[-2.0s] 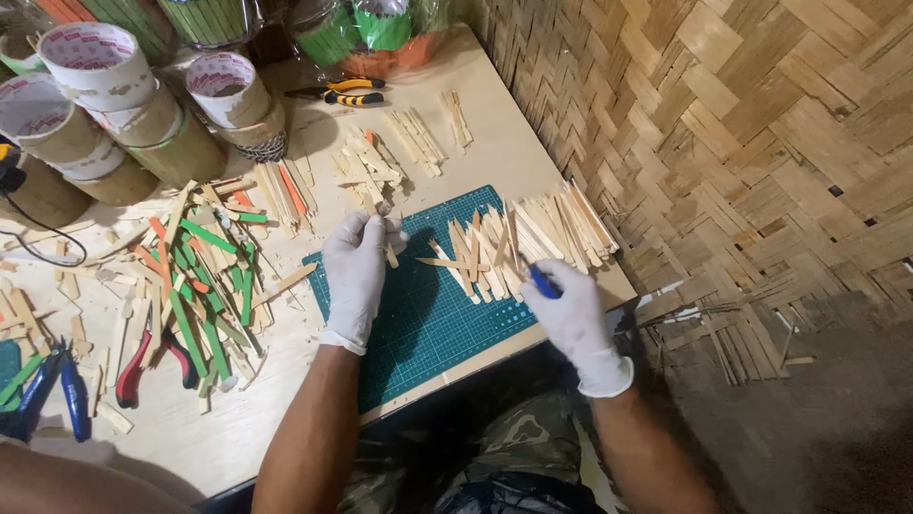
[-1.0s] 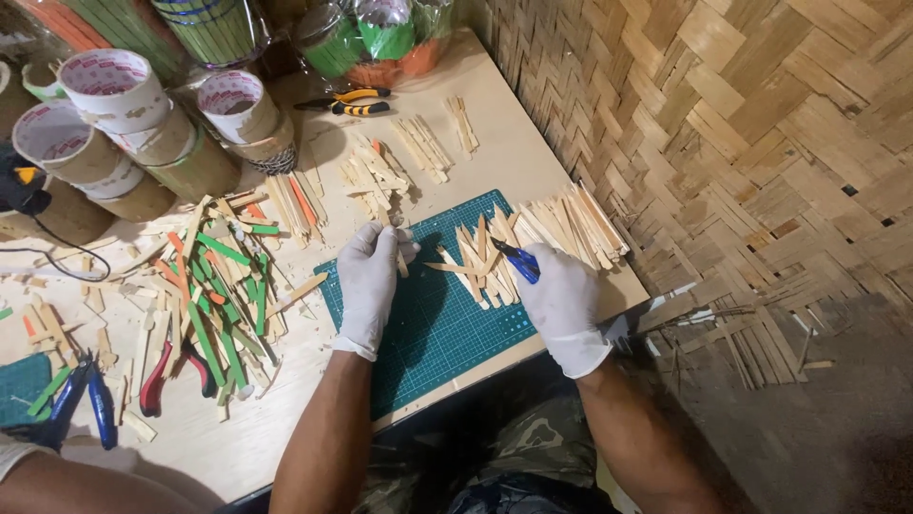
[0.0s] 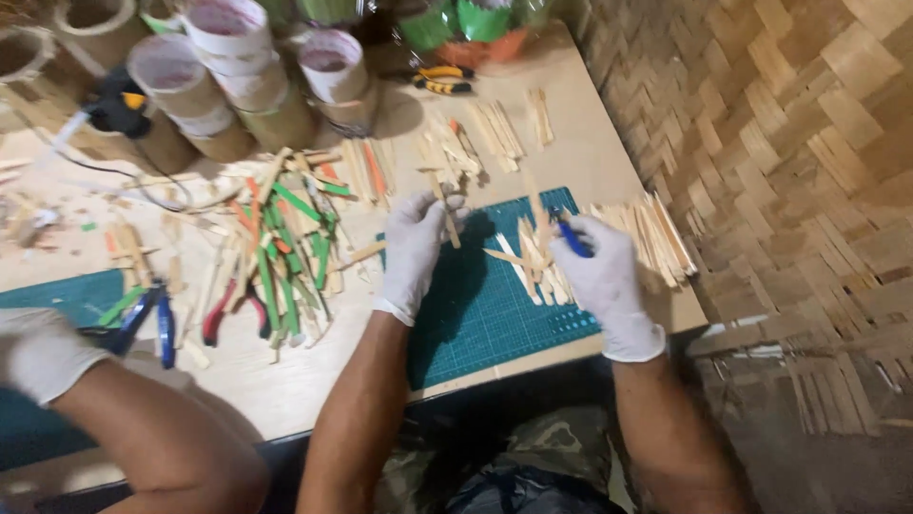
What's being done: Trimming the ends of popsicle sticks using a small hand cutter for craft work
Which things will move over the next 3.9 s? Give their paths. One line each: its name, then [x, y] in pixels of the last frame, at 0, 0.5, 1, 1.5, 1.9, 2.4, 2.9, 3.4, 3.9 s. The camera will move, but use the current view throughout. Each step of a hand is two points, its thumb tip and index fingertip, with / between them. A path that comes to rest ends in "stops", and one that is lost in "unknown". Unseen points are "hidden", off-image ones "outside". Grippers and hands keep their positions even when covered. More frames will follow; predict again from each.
blue-handled hand cutter: [571, 237] [590, 285] [588, 283] [605, 294] [628, 305] [540, 306] [673, 265] [660, 270] [638, 264]
pointed wooden popsicle stick: [447, 214] [459, 224] [459, 223] [459, 219] [460, 221] [462, 205] [472, 237] [510, 224] [475, 226]
left hand: [441, 206]/[447, 192] [455, 212]/[465, 202] [458, 212]/[467, 203] [455, 210]/[466, 203] [460, 213]/[469, 204] [463, 217]/[472, 203] [475, 226]/[484, 223] [504, 239]/[516, 237] [475, 217]/[488, 211]
right hand: [549, 238]/[552, 227] [572, 294]/[584, 277] [576, 289]/[584, 270] [586, 297]/[595, 277] [605, 309]/[623, 291] [530, 312]/[544, 302] [650, 268]/[664, 253] [636, 276]/[656, 262] [617, 268]/[629, 252]

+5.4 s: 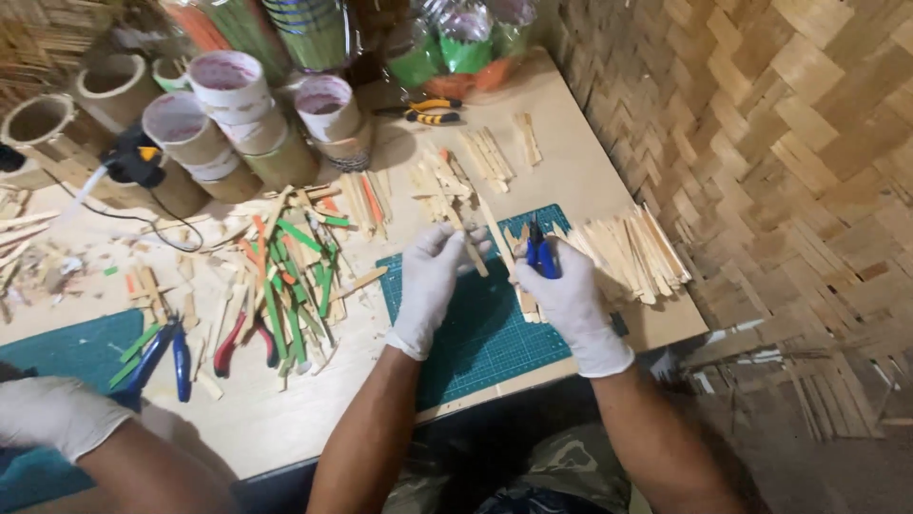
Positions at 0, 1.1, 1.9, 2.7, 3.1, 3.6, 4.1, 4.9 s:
blue-handled hand cutter: [539, 251] [443, 222] [433, 232] [438, 229] [438, 230] [436, 227] [435, 230] [425, 246]
pointed wooden popsicle stick: [469, 246] [407, 232] [400, 217] [393, 226] [401, 227] [387, 223] [396, 231] [385, 248]
plain wooden popsicle stick: [496, 236] [405, 218] [396, 212] [391, 224] [399, 226] [385, 222] [396, 231] [385, 248]
left hand: [459, 232]/[468, 231] [398, 216]/[404, 212] [406, 221]/[399, 206] [381, 216]/[384, 202] [382, 215]/[389, 203] [364, 210]/[372, 199] [368, 206]/[378, 199] [331, 208]/[349, 209]
right hand: [509, 261]/[514, 257] [426, 246]/[427, 228] [429, 242]/[424, 220] [419, 244]/[423, 235] [416, 252]/[423, 240] [413, 252]/[420, 238] [416, 248]/[424, 240] [398, 266]/[403, 250]

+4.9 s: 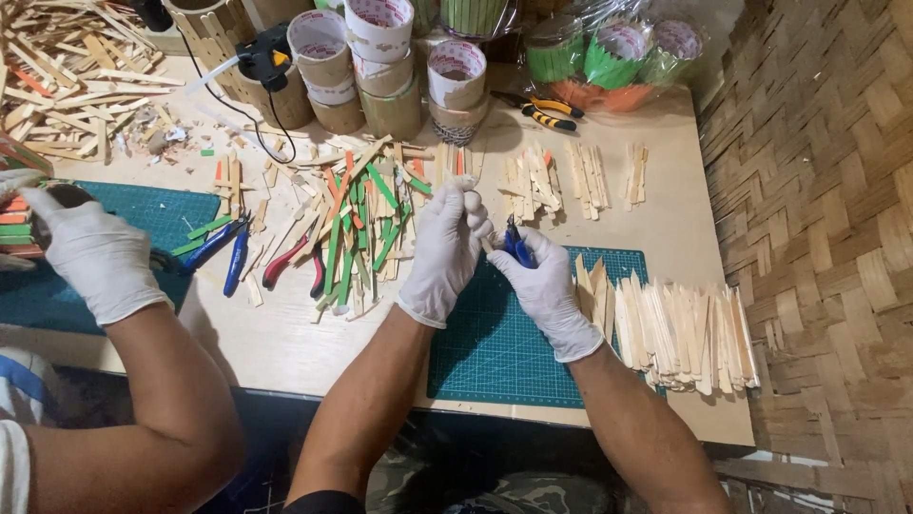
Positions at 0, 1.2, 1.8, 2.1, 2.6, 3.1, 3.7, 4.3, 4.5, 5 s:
blue-handled hand cutter: [516, 246] [575, 221] [594, 217] [582, 219] [554, 233] [543, 239] stops
pointed wooden popsicle stick: [481, 233] [540, 227] [547, 236] [545, 231] [515, 213] stops
plain wooden popsicle stick: [481, 233] [540, 227] [547, 236] [545, 231] [515, 210] stops
left hand: [449, 176]/[465, 183] [539, 237]/[544, 212] [531, 230]/[543, 227] [541, 236]/[544, 245] [510, 219]/[523, 214] [509, 218]/[523, 212] [510, 218]/[523, 209] [515, 221]/[525, 212] stops
right hand: [482, 255]/[494, 241] [530, 219]/[547, 215] [559, 229]/[572, 220] [548, 228]/[561, 220] [530, 233]/[536, 225] [525, 238]/[530, 222] [524, 235]/[533, 221] [527, 236]/[533, 232] [522, 234]/[532, 236] [533, 249]/[540, 250]

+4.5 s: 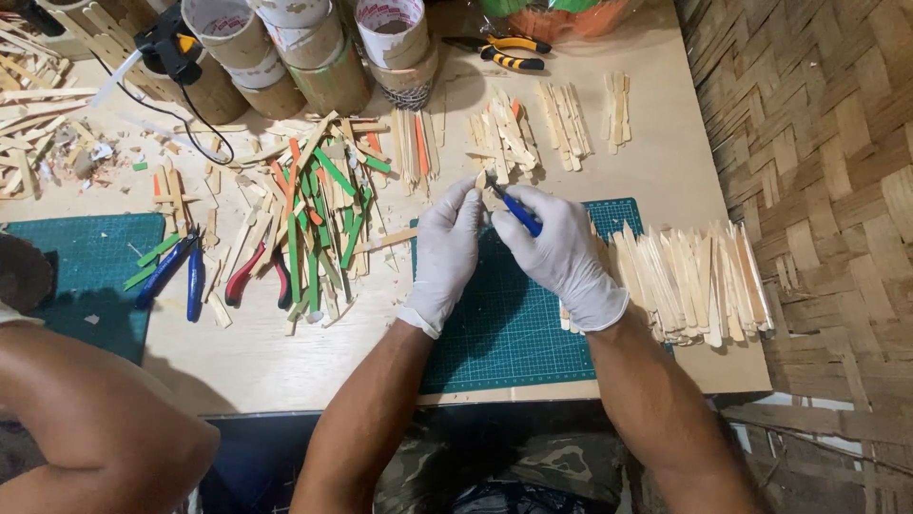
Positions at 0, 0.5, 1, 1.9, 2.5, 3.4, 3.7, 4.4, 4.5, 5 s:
blue-handled hand cutter: [519, 213] [515, 207] [512, 205] [542, 185] [551, 182] [527, 207] stops
pointed wooden popsicle stick: [481, 183] [483, 184] [485, 187] [485, 185] [516, 197] [491, 192] stops
plain wooden popsicle stick: [481, 181] [483, 181] [485, 185] [485, 183] [516, 197] [491, 192] stops
left hand: [476, 190]/[488, 176] [480, 194]/[486, 179] [482, 197]/[488, 181] [481, 190]/[497, 191] [504, 200]/[521, 228] [486, 197]/[489, 204] stops
right hand: [484, 208]/[500, 206] [505, 218]/[513, 218] [502, 199]/[515, 218] [503, 185]/[514, 203] [516, 187]/[522, 187] [503, 200]/[507, 200] [511, 210]/[506, 193] [504, 207]/[504, 185] stops

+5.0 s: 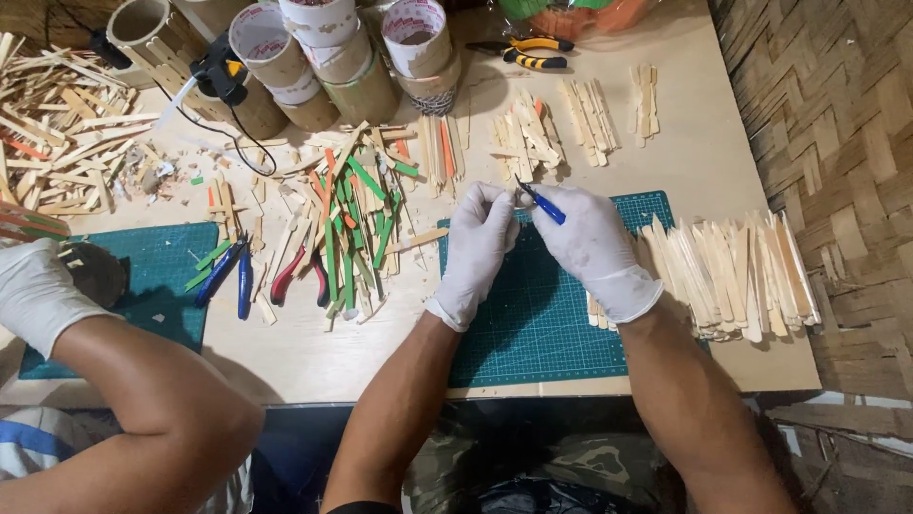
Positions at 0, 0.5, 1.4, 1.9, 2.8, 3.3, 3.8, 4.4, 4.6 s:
blue-handled hand cutter: [545, 206] [543, 204] [568, 183] [581, 169] [584, 187] [560, 178] [527, 209] [545, 192] [539, 196]
pointed wooden popsicle stick: [511, 190] [514, 190] [515, 193] [511, 192] [528, 200] [474, 199] [463, 191] [469, 184] [466, 183]
plain wooden popsicle stick: [511, 190] [514, 190] [515, 193] [511, 192] [528, 200] [474, 199] [463, 191] [469, 184] [466, 183]
left hand: [511, 193]/[510, 201] [512, 196]/[511, 203] [507, 193]/[506, 199] [521, 192]/[502, 193] [541, 207]/[522, 204] [451, 171]/[455, 178] [432, 166]/[441, 167] stops
right hand: [527, 202]/[529, 187] [530, 207]/[537, 207] [576, 158]/[551, 158] [560, 174]/[550, 158] [524, 196]/[536, 186] [517, 193]/[528, 188] [492, 233]/[507, 223] [497, 216]/[515, 202] [495, 211]/[506, 210]

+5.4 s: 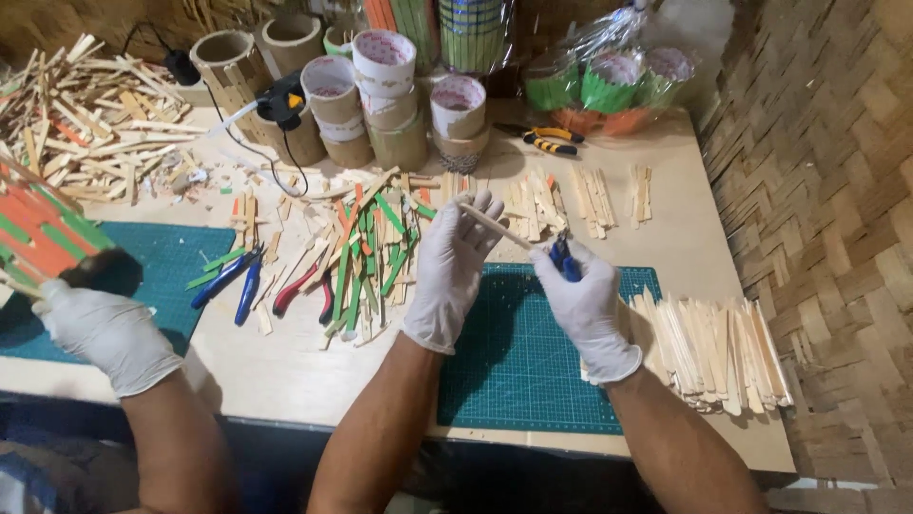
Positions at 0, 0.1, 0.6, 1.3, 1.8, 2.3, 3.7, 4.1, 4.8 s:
blue-handled hand cutter: [564, 258] [561, 258] [563, 275] [555, 286] [574, 276] [573, 266] [582, 266] [579, 264] [602, 241]
pointed wooden popsicle stick: [494, 226] [494, 226] [499, 234] [510, 232] [507, 230] [519, 234] [518, 229] [513, 226] [521, 231]
plain wooden popsicle stick: [494, 226] [494, 226] [499, 234] [510, 232] [507, 230] [519, 234] [518, 229] [513, 226] [521, 231]
left hand: [451, 197]/[466, 194] [449, 196]/[465, 193] [455, 204]/[463, 204] [490, 214]/[492, 216] [483, 214]/[487, 209] [491, 215]/[498, 226] [484, 214]/[495, 199] stops
right hand: [531, 254]/[541, 262] [532, 253]/[541, 261] [532, 257]/[543, 266] [552, 258]/[541, 247] [534, 268]/[555, 241] [537, 254]/[549, 241] [550, 250]/[558, 245] [548, 251]/[557, 247] [561, 237]/[563, 239]

